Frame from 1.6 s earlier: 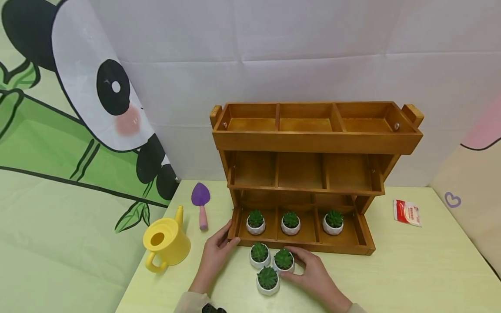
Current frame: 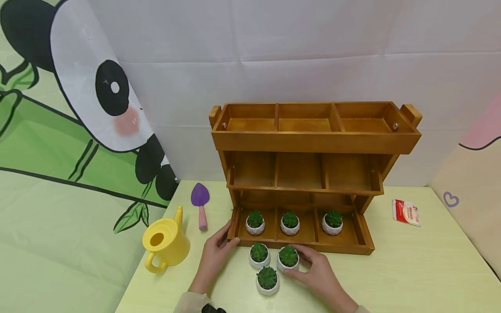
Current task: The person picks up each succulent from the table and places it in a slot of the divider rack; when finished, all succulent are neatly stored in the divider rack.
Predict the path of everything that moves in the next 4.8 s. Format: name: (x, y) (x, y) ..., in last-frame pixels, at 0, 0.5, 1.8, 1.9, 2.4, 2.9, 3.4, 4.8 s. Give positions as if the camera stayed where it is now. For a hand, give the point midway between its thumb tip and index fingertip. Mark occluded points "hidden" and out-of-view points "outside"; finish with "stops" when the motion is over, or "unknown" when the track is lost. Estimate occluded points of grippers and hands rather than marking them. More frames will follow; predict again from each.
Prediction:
succulent in white pot: (288, 258) (293, 257) (322, 229) (324, 226) (338, 208) (352, 186) (351, 173) (348, 174)
right hand: (278, 257) (286, 256) (316, 228) (318, 225) (333, 208) (348, 186) (345, 174) (339, 175)

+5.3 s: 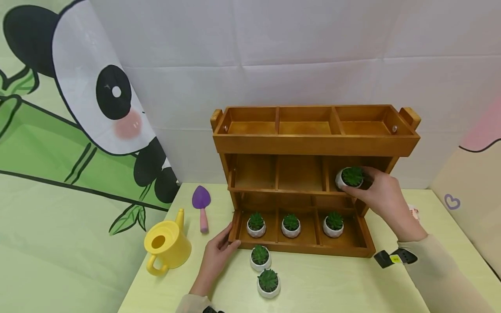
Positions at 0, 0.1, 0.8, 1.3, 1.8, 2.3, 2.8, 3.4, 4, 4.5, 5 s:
right hand: (342, 180) (342, 180) (343, 181) (351, 183) (350, 212) (320, 246) (302, 259) (281, 269) (269, 275) (262, 277) (259, 278)

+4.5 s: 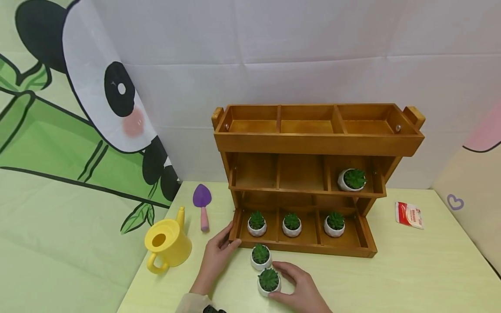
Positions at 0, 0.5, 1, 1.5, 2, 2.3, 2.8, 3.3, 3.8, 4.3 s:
succulent in white pot: (269, 283) (269, 282) (269, 282) (273, 279) (284, 262) (290, 246) (294, 226) (298, 198) (301, 182) (300, 173)
right hand: (263, 277) (259, 278) (259, 279) (262, 276) (274, 259) (281, 244) (286, 225) (291, 199) (295, 183) (294, 174)

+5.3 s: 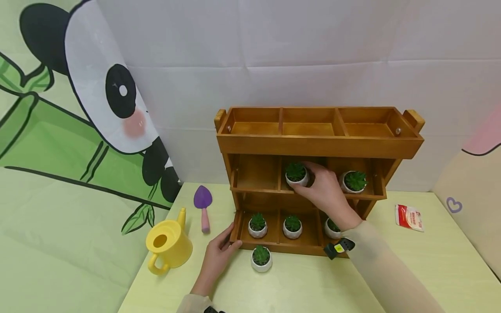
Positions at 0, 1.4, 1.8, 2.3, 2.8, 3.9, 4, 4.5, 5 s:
right hand: (288, 175) (294, 178) (296, 179) (301, 182) (308, 201) (283, 251) (280, 253) (266, 259) (257, 258)

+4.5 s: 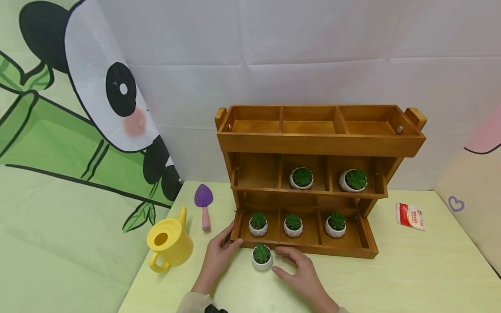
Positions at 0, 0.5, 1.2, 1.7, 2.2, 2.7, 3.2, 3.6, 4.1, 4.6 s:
succulent in white pot: (262, 256) (261, 257) (258, 260) (258, 260) (261, 257) (262, 248) (260, 232) (258, 215) (257, 196) (255, 181)
right hand: (266, 258) (258, 257) (249, 257) (250, 258) (252, 255) (254, 247) (252, 230) (250, 215) (249, 196) (248, 181)

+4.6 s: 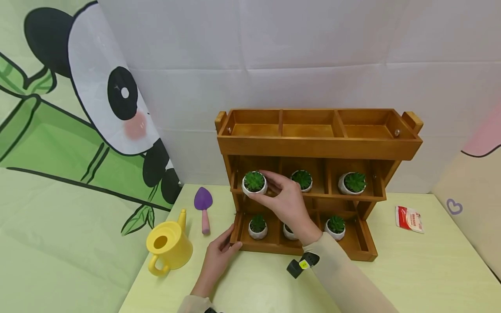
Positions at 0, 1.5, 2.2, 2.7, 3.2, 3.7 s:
right hand: (247, 183) (243, 177) (244, 178) (246, 181) (251, 182) (260, 199)

